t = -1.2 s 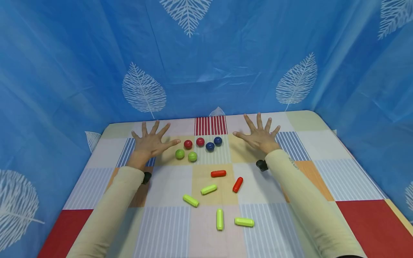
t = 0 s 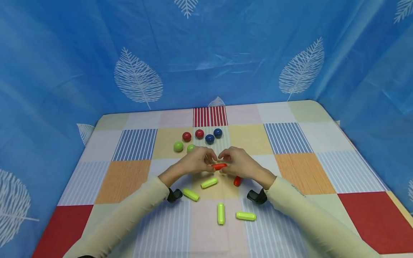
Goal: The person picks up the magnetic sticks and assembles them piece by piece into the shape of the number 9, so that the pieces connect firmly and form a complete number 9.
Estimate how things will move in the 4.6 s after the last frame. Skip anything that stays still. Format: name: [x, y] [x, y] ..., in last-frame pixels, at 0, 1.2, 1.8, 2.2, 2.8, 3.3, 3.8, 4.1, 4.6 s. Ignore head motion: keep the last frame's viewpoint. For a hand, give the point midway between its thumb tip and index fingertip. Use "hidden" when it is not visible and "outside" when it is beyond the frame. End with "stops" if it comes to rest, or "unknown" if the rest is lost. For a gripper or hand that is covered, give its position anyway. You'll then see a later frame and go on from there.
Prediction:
red magnetic stick: [219, 166] [215, 154] stops
blue magnetic ball: [218, 133] [218, 133] [218, 133] [218, 133] [218, 134] [242, 146] [228, 152] stops
left hand: [216, 167] [215, 156] [214, 158] [216, 158] [216, 159] [216, 158] [215, 157] stops
right hand: [221, 166] [219, 156] [217, 152] [217, 127] [218, 133] [240, 146] [227, 153] stops

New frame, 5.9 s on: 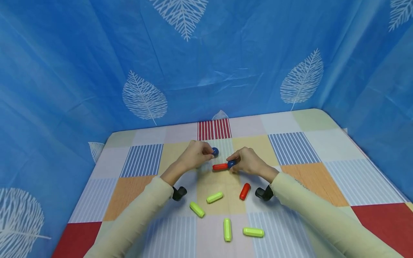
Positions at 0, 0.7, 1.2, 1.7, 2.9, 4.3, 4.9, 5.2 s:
green magnetic ball: hidden [197, 163] [198, 165] [208, 168] stops
lime green magnetic stick: [215, 197] [215, 197] [215, 197] [215, 197] [215, 197] [217, 195] [214, 190] [210, 187]
left hand: [215, 156] [203, 162] [202, 165] [211, 168] [212, 168] [221, 198] [216, 196] [212, 193]

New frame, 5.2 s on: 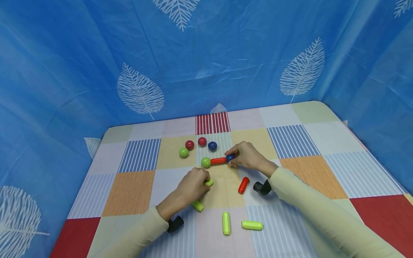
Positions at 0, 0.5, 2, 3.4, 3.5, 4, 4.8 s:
lime green magnetic stick: [208, 182] [204, 175] [203, 170] [208, 173] stops
left hand: [210, 188] [204, 183] [206, 170] [208, 159] stops

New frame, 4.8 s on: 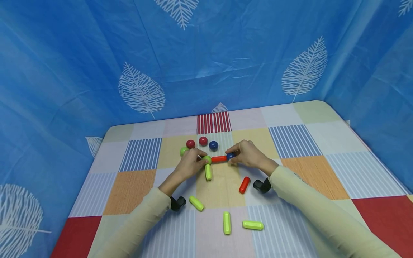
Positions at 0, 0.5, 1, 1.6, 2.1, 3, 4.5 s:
green magnetic ball: [184, 151] [184, 151] [184, 151] [184, 151] [185, 152] [183, 155] [202, 186]
left hand: [210, 159] [210, 159] [210, 159] [209, 159] [187, 145] [184, 153] [204, 186]

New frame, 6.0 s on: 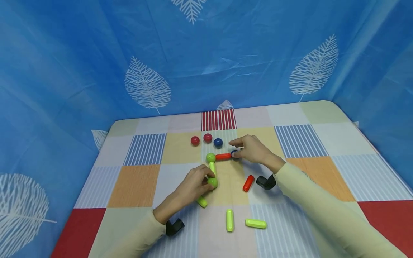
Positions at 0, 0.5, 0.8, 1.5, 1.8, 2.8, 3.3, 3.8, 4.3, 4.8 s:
left hand: [215, 183] [215, 183] [215, 184] [216, 184] [215, 183] [214, 184] [214, 183] [209, 155] stops
right hand: [231, 150] [210, 156] [210, 156] [212, 155] [232, 154] stops

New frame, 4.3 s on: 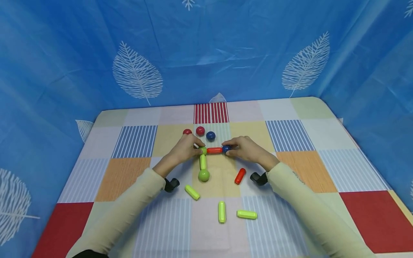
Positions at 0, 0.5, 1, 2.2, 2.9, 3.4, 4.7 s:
red magnetic stick: [240, 176] [240, 176] [240, 176] [239, 176] [230, 174] [219, 174] [214, 173]
right hand: [226, 149] [226, 148] [239, 151] [237, 181] [228, 178] [216, 178] [211, 176]

